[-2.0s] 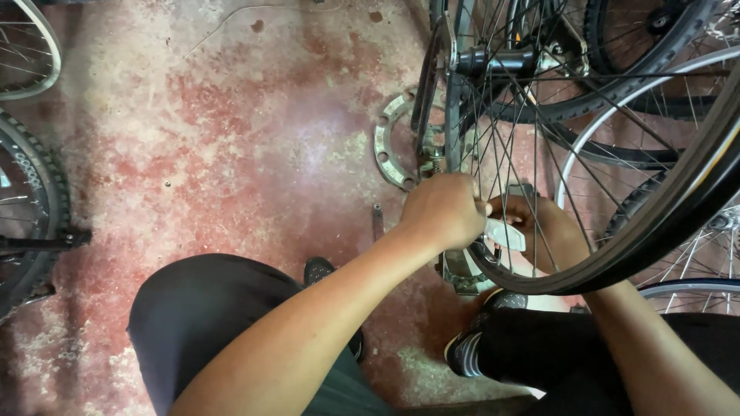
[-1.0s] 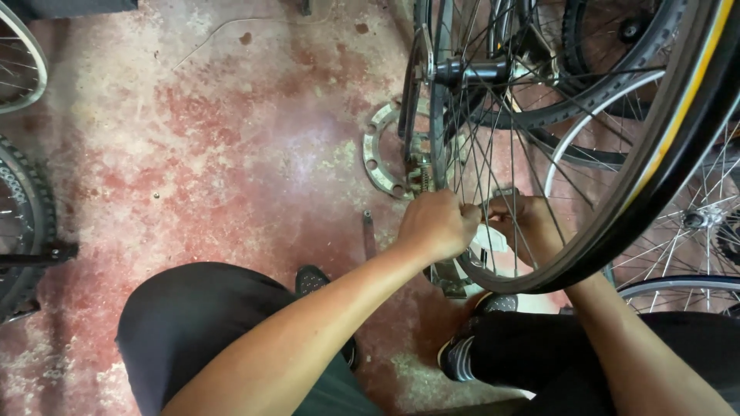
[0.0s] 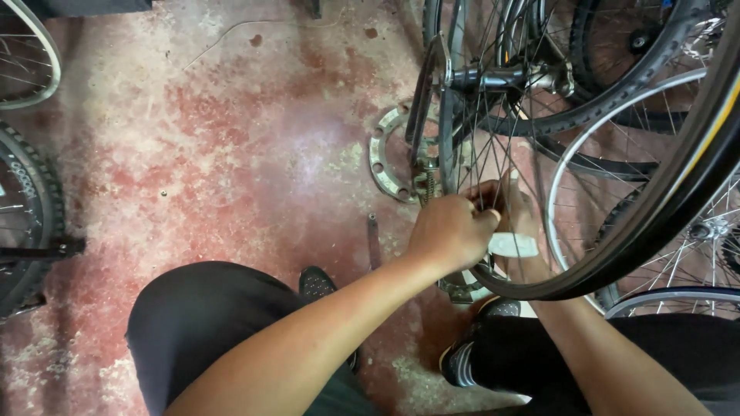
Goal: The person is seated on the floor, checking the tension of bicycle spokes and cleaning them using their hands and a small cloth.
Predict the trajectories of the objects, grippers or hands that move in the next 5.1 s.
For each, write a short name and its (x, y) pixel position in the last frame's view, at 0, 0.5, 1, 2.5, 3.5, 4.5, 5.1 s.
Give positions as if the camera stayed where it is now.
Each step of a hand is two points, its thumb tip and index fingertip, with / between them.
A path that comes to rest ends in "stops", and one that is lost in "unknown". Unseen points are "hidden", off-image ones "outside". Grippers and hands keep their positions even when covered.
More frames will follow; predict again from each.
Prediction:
bicycle wheel with yellow rim tape: (567, 133) (566, 134) (566, 134) (566, 138) (562, 129) (550, 135) (558, 147)
round metal spoke wrench: hidden hidden hidden hidden hidden (508, 310) (503, 296)
left hand: (508, 214)/(481, 239) (496, 216)/(473, 236) (495, 211)/(478, 236) (472, 252)/(463, 250) (509, 266)/(499, 278) (494, 261)/(464, 276) (483, 216)/(468, 223)
right hand: (494, 194)/(473, 192) (489, 195)/(474, 193) (490, 214)/(477, 209) (534, 269)/(501, 240) (501, 261)/(487, 268) (504, 262)/(470, 269) (548, 313)/(494, 257)

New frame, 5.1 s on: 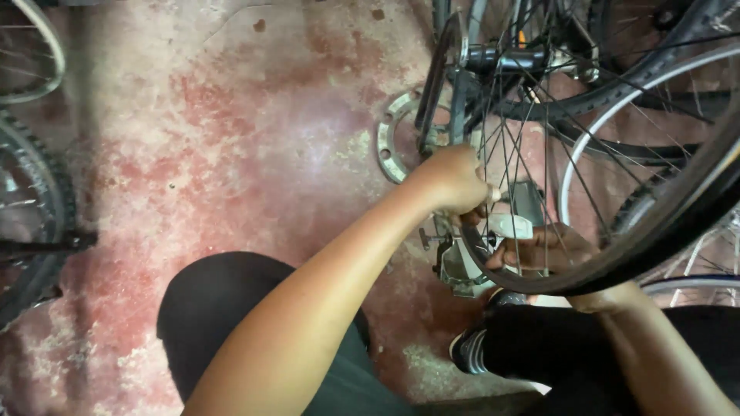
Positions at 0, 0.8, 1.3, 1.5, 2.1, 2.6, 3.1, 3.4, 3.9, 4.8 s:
bicycle wheel with yellow rim tape: (572, 121) (586, 139) (587, 144) (587, 144) (588, 139) (581, 136) (574, 134) (573, 135) (582, 133) (581, 127)
round metal spoke wrench: (514, 278) (507, 261) (510, 265) (508, 260) (510, 262) hidden hidden hidden (525, 222) (522, 207)
left hand: (493, 196)/(477, 204) (489, 200)/(487, 206) (483, 203)/(485, 201) (485, 202)/(487, 201) (484, 200)/(483, 201) (484, 204)/(482, 203) (490, 223)/(484, 202) (489, 207)/(479, 187) (471, 176)/(473, 169) (463, 155)/(468, 156)
right hand: (563, 293)/(505, 238) (516, 247)/(505, 236) (508, 245)/(503, 232) (504, 238)/(495, 234) (503, 255)/(492, 235) (510, 241)/(492, 227) (528, 240)/(503, 230) (532, 236)/(516, 235) (537, 225)/(513, 207) (535, 214)/(517, 192)

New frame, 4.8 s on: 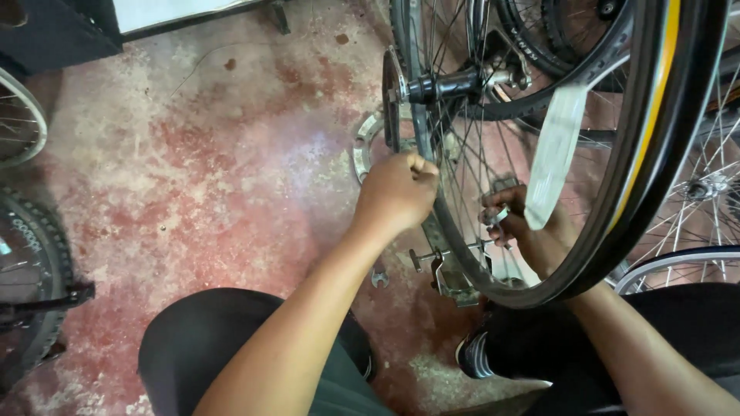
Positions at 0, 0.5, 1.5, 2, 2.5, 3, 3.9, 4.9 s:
bicycle wheel with yellow rim tape: (532, 139) (528, 140) (482, 143) (470, 145) (480, 145) (496, 147) (505, 147) (496, 144)
round metal spoke wrench: (496, 216) (487, 213) (481, 204) (462, 211) (470, 208) (473, 208) (482, 207) (484, 196)
left hand: (426, 177)/(434, 175) (433, 179)/(441, 167) (407, 162)/(410, 156) (407, 163)/(406, 159) (413, 157)/(408, 161) (435, 139)/(423, 153) (416, 159)/(417, 156) (410, 223)/(406, 221)
right hand: (509, 222)/(490, 201) (491, 214)/(481, 201) (503, 208)/(493, 195) (492, 219)/(485, 210) (484, 221)/(477, 212) (494, 209)/(484, 197) (482, 203)/(474, 193) (484, 191)/(476, 186)

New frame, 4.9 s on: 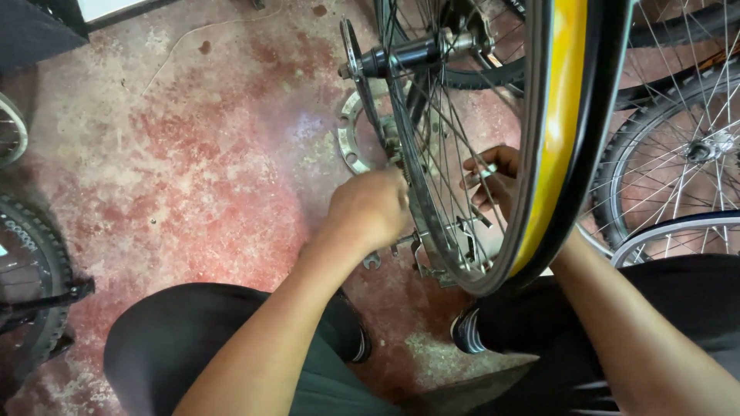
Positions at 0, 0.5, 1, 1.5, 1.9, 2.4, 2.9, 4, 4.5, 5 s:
bicycle wheel with yellow rim tape: (491, 118) (521, 111) (521, 111) (521, 111) (521, 111) (513, 107) (483, 113) (456, 117) (463, 113) (466, 111)
round metal spoke wrench: (481, 174) (460, 209) (460, 203) (459, 206) (471, 170) (488, 156) (493, 153) (478, 158) (476, 159) (454, 204)
left hand: (402, 207)/(399, 205) (430, 244)/(420, 244) (430, 238)/(417, 246) (402, 246)/(407, 254) (403, 249)/(404, 235) (411, 164)/(401, 153) (382, 126)/(381, 129) (376, 139)/(389, 146) (417, 155)/(412, 170) (409, 153)/(400, 186)
right hand: (480, 169)/(472, 164) (463, 217)/(461, 212) (465, 200)/(456, 202) (458, 202)/(453, 208) (473, 173)/(467, 185) (489, 159)/(472, 160) (493, 156)/(478, 156) (484, 167)/(468, 159) (479, 162)/(470, 157) (456, 211)/(442, 196)

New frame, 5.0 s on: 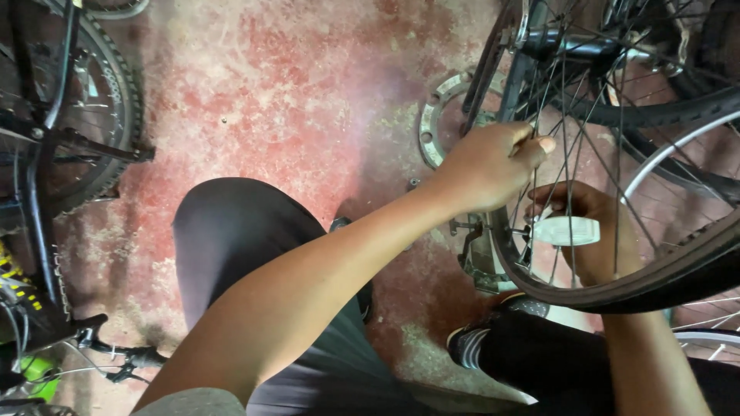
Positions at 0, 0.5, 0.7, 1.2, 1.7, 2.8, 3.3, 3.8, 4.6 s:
bicycle wheel with yellow rim tape: (610, 125) (604, 118) (607, 119) (608, 117) (604, 118) (599, 118) stops
round metal spoke wrench: (543, 214) (545, 205) (540, 203) (542, 200) (541, 201) (542, 202) (545, 200) (533, 206) (562, 191)
left hand: (547, 140)/(515, 172) (517, 144)/(529, 153) (504, 158)/(515, 164) (516, 152)/(518, 153) (550, 128)/(515, 120) (547, 127)/(523, 160) (521, 151)/(518, 156) (536, 167)/(518, 162) (531, 101)/(533, 135)
right hand: (543, 221)/(534, 201) (537, 215)/(532, 204) (548, 210)/(539, 198) (550, 208)/(537, 196) (548, 209)/(539, 195) (555, 213)/(539, 195) (543, 208)/(538, 195) (539, 222)/(532, 200) (573, 206)/(558, 183)

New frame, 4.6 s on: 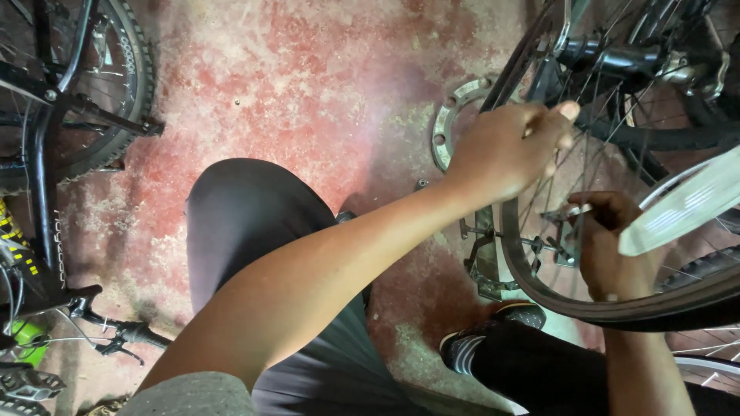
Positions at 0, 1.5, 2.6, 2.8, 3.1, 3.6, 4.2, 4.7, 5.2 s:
round metal spoke wrench: (577, 210) (577, 208) (536, 238) (533, 236) (531, 241) (534, 238) (539, 244) (536, 245) (534, 241)
left hand: (566, 117)/(560, 151) (528, 179)/(540, 151) (526, 192)/(529, 193) (534, 187)/(531, 191) (536, 186)/(531, 188) (529, 193)/(534, 196) (528, 198)/(534, 195) (522, 196)/(528, 193) (524, 195)/(528, 192)
right hand: (587, 226)/(574, 202) (586, 221)/(570, 204) (554, 238)/(541, 219) (549, 237)/(534, 226) (553, 240)/(537, 225) (537, 236)/(545, 226) (549, 239)/(560, 222) (545, 241)/(549, 233) (540, 246)/(545, 225)

